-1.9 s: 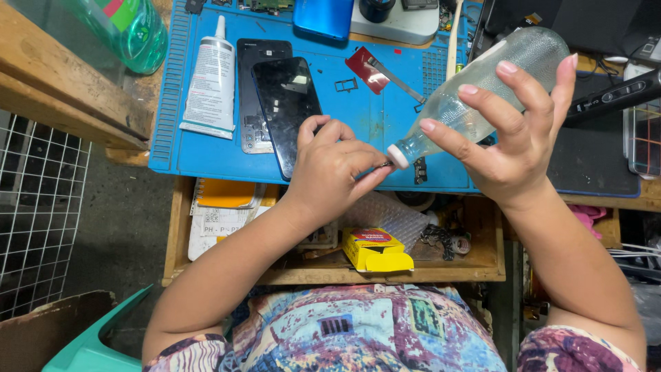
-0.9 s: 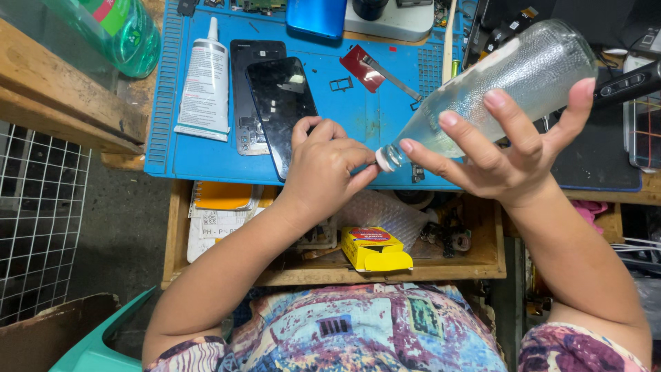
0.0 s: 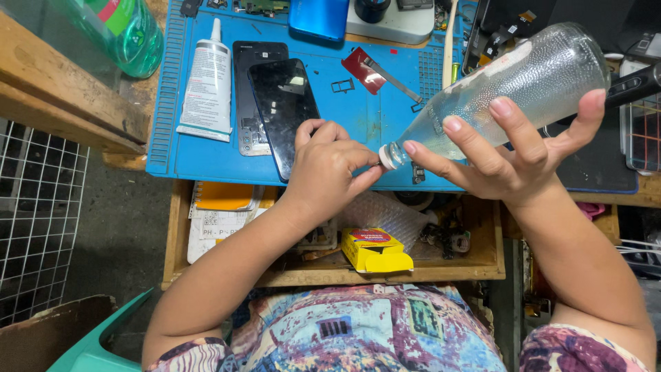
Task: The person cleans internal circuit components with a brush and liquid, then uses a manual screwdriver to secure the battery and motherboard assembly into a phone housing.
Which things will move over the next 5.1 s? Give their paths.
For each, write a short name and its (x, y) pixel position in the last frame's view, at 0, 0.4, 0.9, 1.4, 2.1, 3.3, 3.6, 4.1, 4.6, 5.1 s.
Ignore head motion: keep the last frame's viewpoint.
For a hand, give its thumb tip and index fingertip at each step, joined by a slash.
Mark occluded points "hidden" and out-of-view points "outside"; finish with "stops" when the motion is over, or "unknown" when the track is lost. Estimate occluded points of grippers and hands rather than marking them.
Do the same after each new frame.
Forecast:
clear bottle with white cap: (504, 93) (474, 96) (487, 93) (489, 92) (508, 102) outside (642, 116) stops
small green circuit board: (375, 164) (383, 163) (385, 161) (381, 157) (386, 155) (381, 154) (385, 155) (385, 169) stops
cream toothbrush: (449, 41) (449, 41) (449, 41) (449, 41) (449, 41) (449, 41) (449, 41) (449, 41) (449, 41) (479, 32)
left hand: (381, 172)/(372, 169) (387, 172)/(378, 167) (384, 170)/(376, 167) (384, 166)/(376, 159) (386, 164)/(381, 156) (381, 161)/(376, 154) (383, 165)/(379, 156) (382, 175)/(377, 167) stops
right hand: (432, 153)/(426, 132) (441, 121)/(428, 127) (450, 122)/(437, 128) (443, 131)/(427, 131) (456, 130)/(443, 121) (643, 134)/outside (499, 65)/(504, 52) (464, 30)/(484, 13) (497, 1)/(502, 0) outside

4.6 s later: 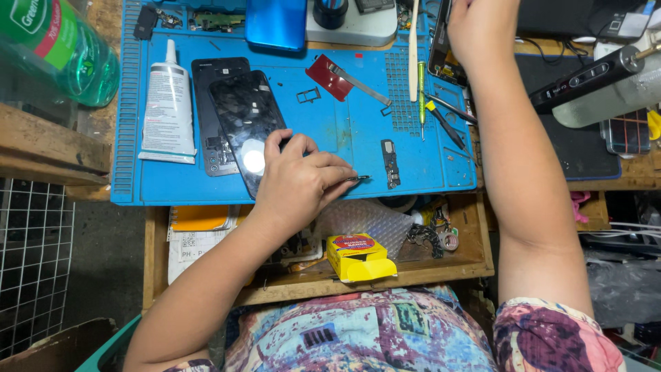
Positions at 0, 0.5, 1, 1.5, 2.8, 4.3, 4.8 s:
cream toothbrush: (413, 52) (436, 31) (412, 181) (419, 181) (436, 172) (414, 174) (418, 172)
right hand: outside outside (414, 191)/(379, 180) (410, 187)/(377, 181) (419, 185)/(387, 171) (398, 184)/(377, 182) (401, 179)/(377, 178)

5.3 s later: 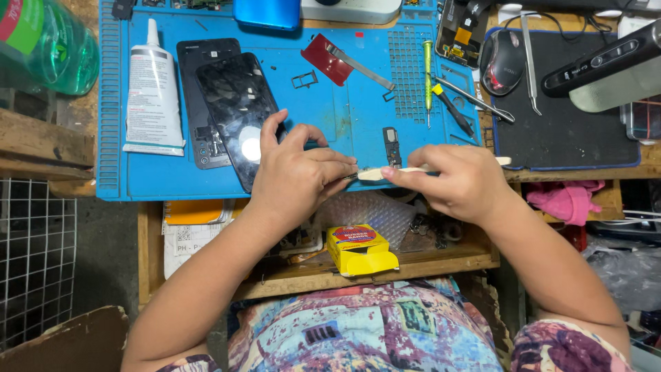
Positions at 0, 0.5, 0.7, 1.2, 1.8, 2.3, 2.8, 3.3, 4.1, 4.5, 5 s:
small green circuit board: (352, 177) (361, 162) (358, 165) (364, 157) (364, 157) (358, 164) (361, 161) (361, 164) (363, 158) stops
cream toothbrush: (426, 168) (429, 176) (424, 184) (416, 191) (418, 192) (422, 188) (428, 179) (417, 183) (418, 194) (428, 188) (428, 188)
left hand: (348, 181)/(350, 169) (346, 172)/(351, 148) (336, 174)/(344, 154) (343, 179)/(344, 170) (344, 179)/(343, 171) (344, 176)/(340, 175) (344, 177)/(340, 175) (345, 177)/(339, 174) (346, 177)/(344, 171) (360, 175)/(351, 165) (358, 170)/(351, 157)
right hand: (424, 175)/(393, 171) (426, 183)/(391, 159) (421, 196)/(382, 168) (416, 192)/(380, 164) (406, 197)/(376, 170) (415, 187)/(383, 162) (412, 192)/(376, 168) (410, 190)/(379, 164) (410, 195)/(378, 169) (421, 194)/(388, 168) (418, 192)/(387, 168)

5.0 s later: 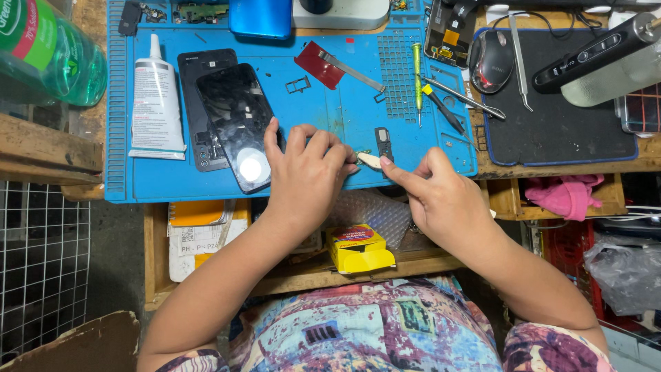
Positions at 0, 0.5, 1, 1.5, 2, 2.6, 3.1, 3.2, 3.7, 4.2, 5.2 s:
cream toothbrush: (421, 184) (422, 184) (424, 183) (423, 184) (426, 185) (420, 183) (400, 185) (405, 189) (392, 182) (398, 188) (375, 160)
left hand: (353, 169)/(345, 157) (350, 165)/(344, 160) (341, 169)/(352, 161) (346, 163)/(349, 157) (339, 140)/(343, 138) (337, 182)/(337, 169) (336, 188)/(335, 168) (335, 189)/(334, 168) (336, 188)/(333, 168) (336, 185)/(332, 165) (325, 182)/(325, 168)
right hand: (413, 189)/(381, 166) (415, 190)/(382, 165) (413, 188)/(384, 162) (415, 190)/(384, 162) (416, 192)/(385, 161) (410, 184)/(383, 162) (392, 193)/(362, 170) (393, 196)/(362, 171) (379, 185)/(351, 160) (388, 189)/(361, 164) (363, 174)/(355, 156)

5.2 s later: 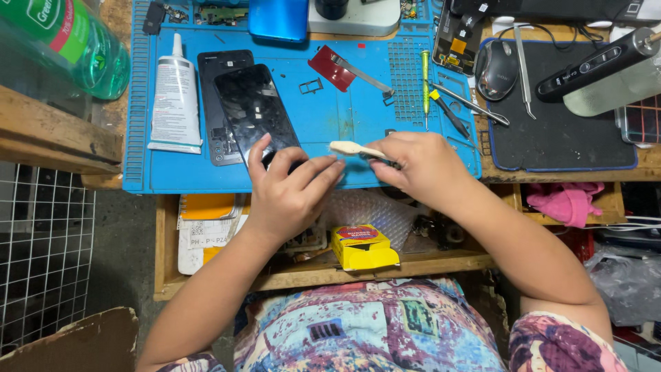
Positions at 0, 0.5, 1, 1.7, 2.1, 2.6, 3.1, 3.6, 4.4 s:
small green circuit board: (370, 158) (355, 157) stops
cream toothbrush: (386, 157) (422, 147) (407, 165) (424, 169) (408, 169) (423, 175) stops
left hand: (337, 177)/(337, 163) (345, 185)/(347, 163) (345, 188)/(348, 161) (335, 186)/(348, 160) (339, 186)/(348, 160) (341, 186)/(349, 160) (342, 186)/(348, 160) (340, 187)/(347, 161) (344, 161)/(347, 133)
right hand: (374, 170)/(367, 152) (412, 155)/(393, 118) (395, 174)/(360, 154) (406, 176)/(371, 156) (397, 176)/(364, 156) (403, 183)/(370, 161) (420, 183)/(385, 154) (415, 175)/(382, 151) (419, 179)/(382, 155)

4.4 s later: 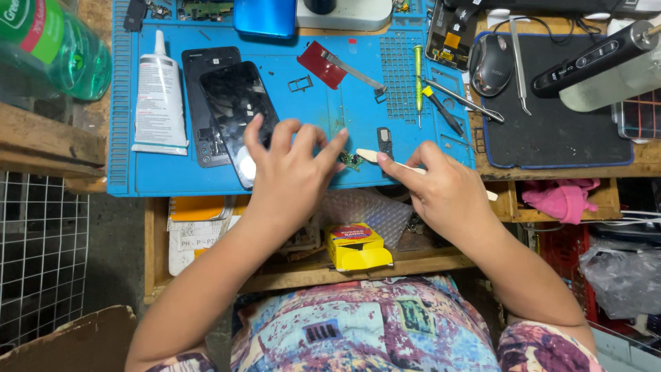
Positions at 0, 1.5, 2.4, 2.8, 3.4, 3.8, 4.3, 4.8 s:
small green circuit board: (349, 159) (360, 150) stops
cream toothbrush: (421, 174) (473, 173) (450, 185) (448, 181) (481, 178) (462, 184) (437, 180) (443, 184)
small black speaker module: (384, 145) (384, 145) (388, 146) (390, 148) (391, 152) (385, 163) (379, 161) (378, 161)
left hand: (340, 165)/(343, 137) (368, 193)/(381, 174) (370, 195)/(383, 175) (370, 194)/(383, 174) (385, 158)/(383, 124) (367, 168)/(355, 153) (355, 168)/(351, 162) (355, 170)/(351, 163)
right hand: (417, 182)/(379, 159) (461, 174)/(427, 159) (435, 188)/(405, 165) (437, 186)/(409, 158) (460, 178)/(460, 156) (452, 188)/(436, 170) (417, 184)/(396, 173) (415, 188)/(390, 175)

